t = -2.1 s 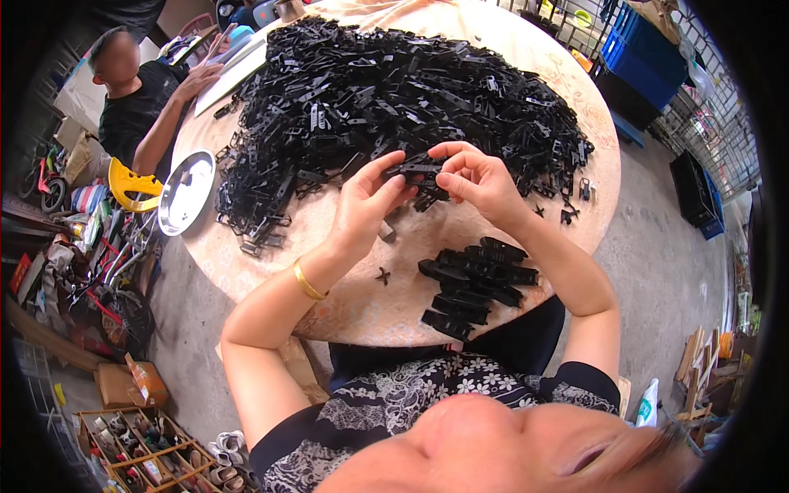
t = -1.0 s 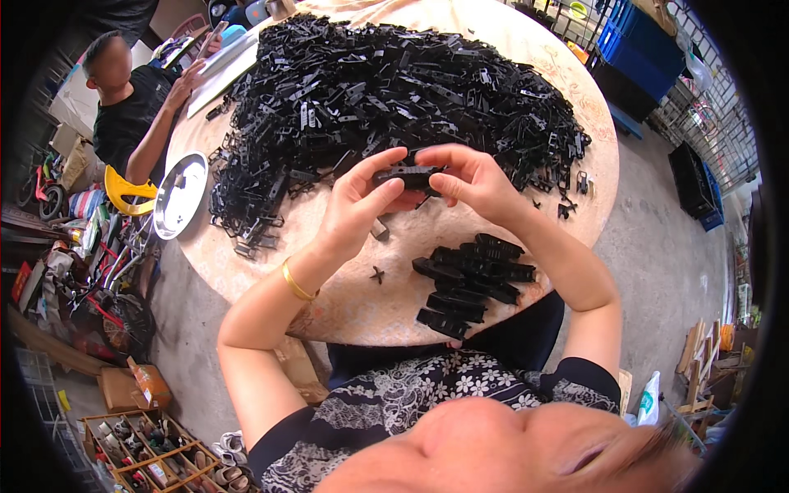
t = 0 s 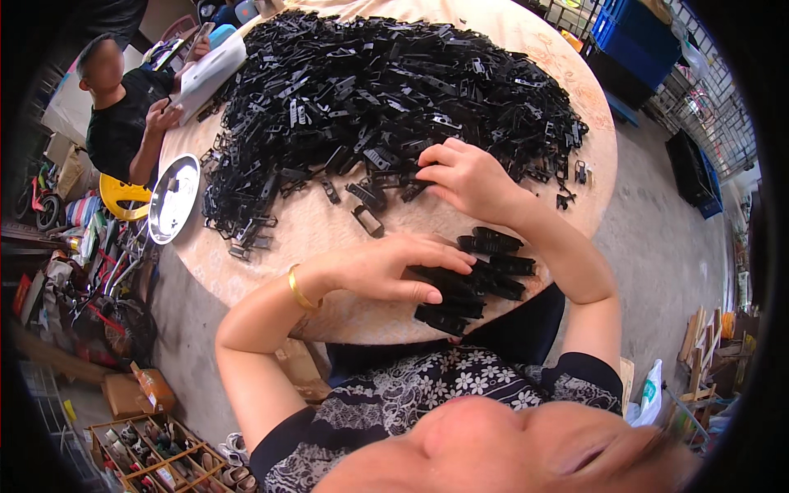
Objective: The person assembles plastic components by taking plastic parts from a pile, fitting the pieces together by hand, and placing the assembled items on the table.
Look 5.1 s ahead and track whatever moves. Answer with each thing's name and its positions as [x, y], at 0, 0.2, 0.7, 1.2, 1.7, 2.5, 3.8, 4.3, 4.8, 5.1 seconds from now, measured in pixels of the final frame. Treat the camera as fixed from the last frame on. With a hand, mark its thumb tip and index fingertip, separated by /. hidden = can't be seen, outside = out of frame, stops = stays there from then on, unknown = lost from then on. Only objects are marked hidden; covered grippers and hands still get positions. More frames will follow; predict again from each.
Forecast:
small black plastic piece: hidden [432, 157] [401, 184] [408, 187] [381, 164] hidden hidden hidden hidden hidden
left hand: [440, 301]/[467, 271] [429, 223]/[437, 201] [400, 188]/[405, 169] [400, 187]/[410, 172] [378, 170]/[385, 152] [377, 160]/[379, 134] [363, 99]/[369, 91] [351, 103]/[363, 96] [382, 137]/[395, 131] [390, 146]/[410, 143]
right hand: [434, 193]/[425, 177] [434, 167]/[433, 149] [451, 141]/[451, 130] [445, 138]/[445, 116] [458, 132]/[464, 125] [450, 136]/[447, 124] [439, 151]/[432, 131] [464, 129]/[462, 115] [431, 163]/[422, 148] [436, 165]/[423, 150]

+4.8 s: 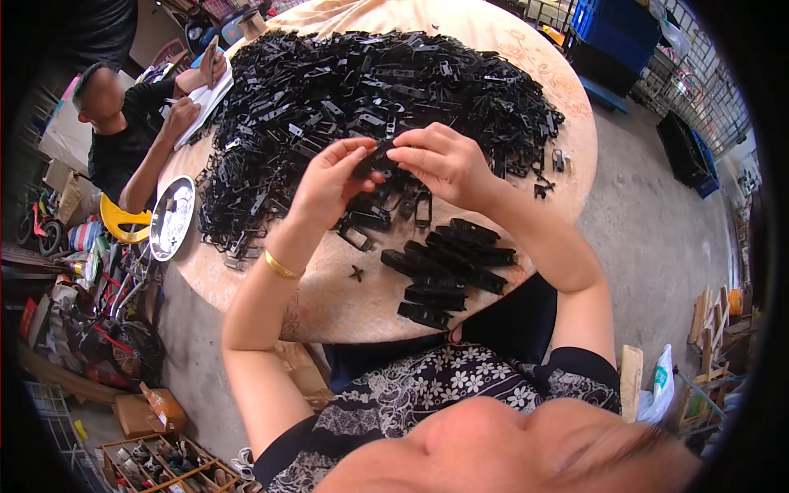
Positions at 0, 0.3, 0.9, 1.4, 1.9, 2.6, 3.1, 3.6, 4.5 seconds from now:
black plastic clip assembly: [374, 158] [384, 163] [391, 169] [371, 154] [387, 163] [393, 171] [386, 167] [437, 231] [443, 243]
black plastic rectangular frame: [423, 210] [423, 210] [423, 210] [425, 210] [411, 167] hidden hidden hidden hidden
left hand: [360, 146]/[373, 140] [366, 155]/[387, 150] [375, 161]/[391, 149] [343, 147]/[356, 135] [367, 165]/[376, 147] [388, 182]/[387, 153] [381, 170]/[379, 141] [421, 242]/[441, 215] [390, 122]/[375, 99]
right hand: [406, 167]/[395, 153] [411, 168]/[396, 155] [414, 178]/[394, 160] [446, 209]/[429, 211] [410, 159]/[407, 150] [399, 167]/[419, 168] [403, 177]/[401, 166] [408, 172]/[402, 167] [415, 193]/[404, 178]

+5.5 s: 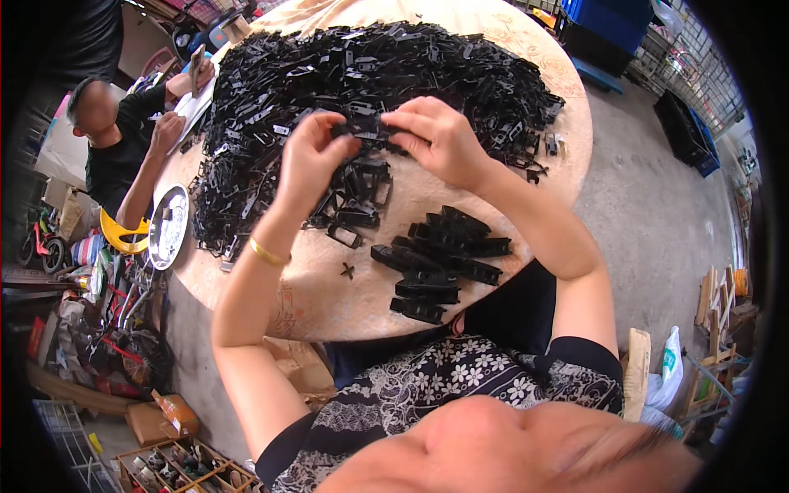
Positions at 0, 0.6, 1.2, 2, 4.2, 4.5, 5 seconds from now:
black plastic clip assembly: [360, 127] [363, 158] [349, 148] [369, 166] hidden hidden hidden
left hand: [349, 136]/[342, 119] [363, 161]/[365, 140] [326, 149]/[335, 135] [359, 168]/[362, 146] [307, 151]/[306, 138] [316, 142]/[337, 120] [309, 134]/[322, 119]
right hand: [398, 140]/[390, 121] [390, 170]/[376, 155] [400, 196]/[393, 192] [385, 179]/[369, 155] [401, 145]/[394, 126] [407, 140]/[401, 128] [407, 118]/[405, 106]

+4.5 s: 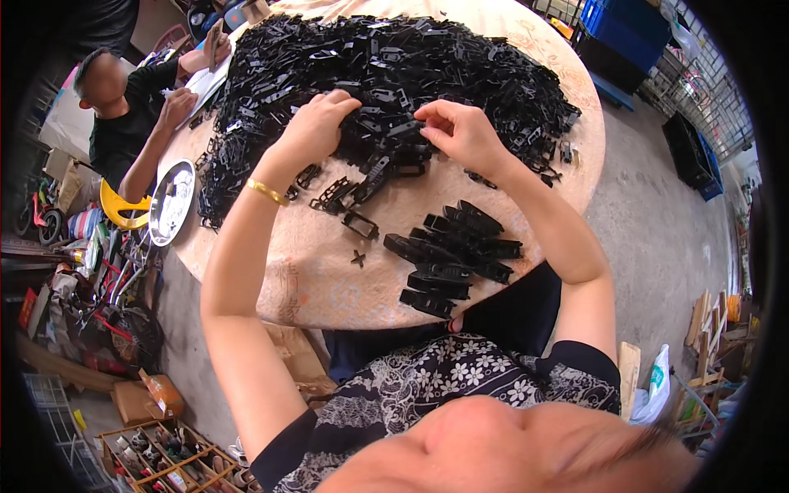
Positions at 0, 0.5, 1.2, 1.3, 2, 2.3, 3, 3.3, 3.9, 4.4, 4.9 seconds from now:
black plastic clip assembly: hidden hidden hidden hidden [362, 131] [391, 142] [399, 135] [379, 131] [397, 132] [399, 144] [392, 145]
black plastic rectangular frame: [411, 169] [411, 169] [411, 169] [411, 169] [411, 169] [411, 169] [411, 169] [416, 160] [417, 124] hidden hidden
left hand: [333, 127]/[356, 107] [327, 118]/[342, 104] [362, 114]/[361, 102] [364, 114]/[365, 98] [354, 115]/[365, 110] [369, 123]/[396, 127] [385, 141]/[391, 120] [357, 129]/[371, 116] [367, 135]/[378, 123] [382, 144]/[393, 128] [394, 153]/[390, 129]
right hand: [426, 134]/[422, 121] [430, 111]/[429, 99] [417, 126]/[418, 113] [417, 125]/[418, 112] [413, 134]/[407, 118] [417, 128]/[414, 115] [408, 145]/[432, 133] [422, 153]/[426, 143] [435, 121]/[433, 114] [418, 143]/[415, 136] [418, 155]/[414, 143]

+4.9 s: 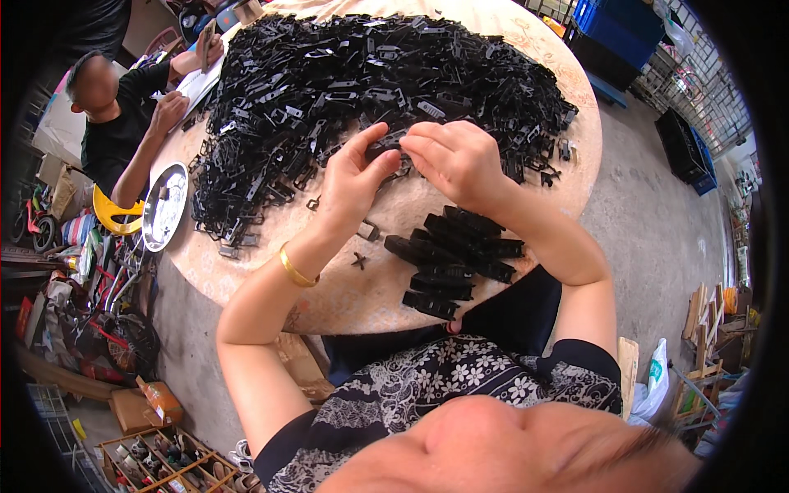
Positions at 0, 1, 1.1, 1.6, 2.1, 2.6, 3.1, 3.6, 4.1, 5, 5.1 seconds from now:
black plastic clip assembly: [388, 145] [433, 215] [442, 230] [446, 226] [446, 226] [446, 226] [446, 226] [446, 226] hidden hidden hidden
left hand: [392, 153]/[387, 129] [432, 224]/[442, 208] [436, 238]/[450, 219] [339, 119]/[340, 107] [350, 105]/[350, 89] [354, 99]/[351, 86] [365, 85]/[351, 69] [401, 160]/[402, 126] [320, 63]/[314, 65] [353, 58]/[352, 45] [359, 65]/[353, 51]
right hand: [416, 156]/[412, 143] [446, 165]/[436, 151] [441, 170]/[432, 156] [481, 86]/[488, 77] [461, 101]/[460, 89] [456, 87]/[463, 83] [445, 95]/[437, 73] [448, 92]/[445, 73] [441, 104]/[437, 88] [437, 113]/[431, 95] [439, 112]/[430, 93]

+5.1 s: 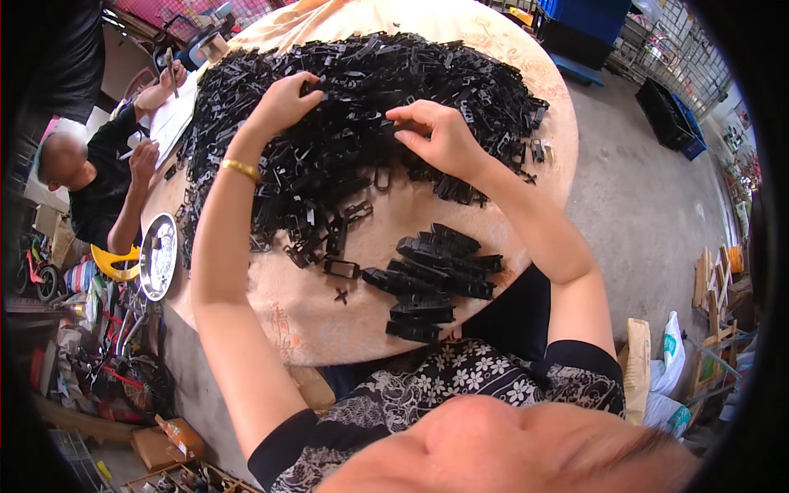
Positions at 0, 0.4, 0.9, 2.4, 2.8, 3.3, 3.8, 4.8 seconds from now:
black plastic clip assembly: [313, 89] [320, 140] [346, 172] [365, 170] [342, 169] [360, 182] [361, 181] [429, 248]
left hand: [321, 95]/[313, 81] [331, 141]/[322, 113] [355, 182]/[350, 156] [346, 181]/[354, 153] [314, 167]/[331, 154] [337, 179]/[360, 166] [344, 179]/[352, 164] [347, 154]/[332, 135]
right hand: [403, 134]/[391, 116] [386, 144]/[379, 124] [379, 178]/[372, 158] [371, 190]/[359, 165] [397, 179]/[391, 175] [374, 184]/[357, 158] [375, 189]/[360, 168] [417, 125]/[414, 113]

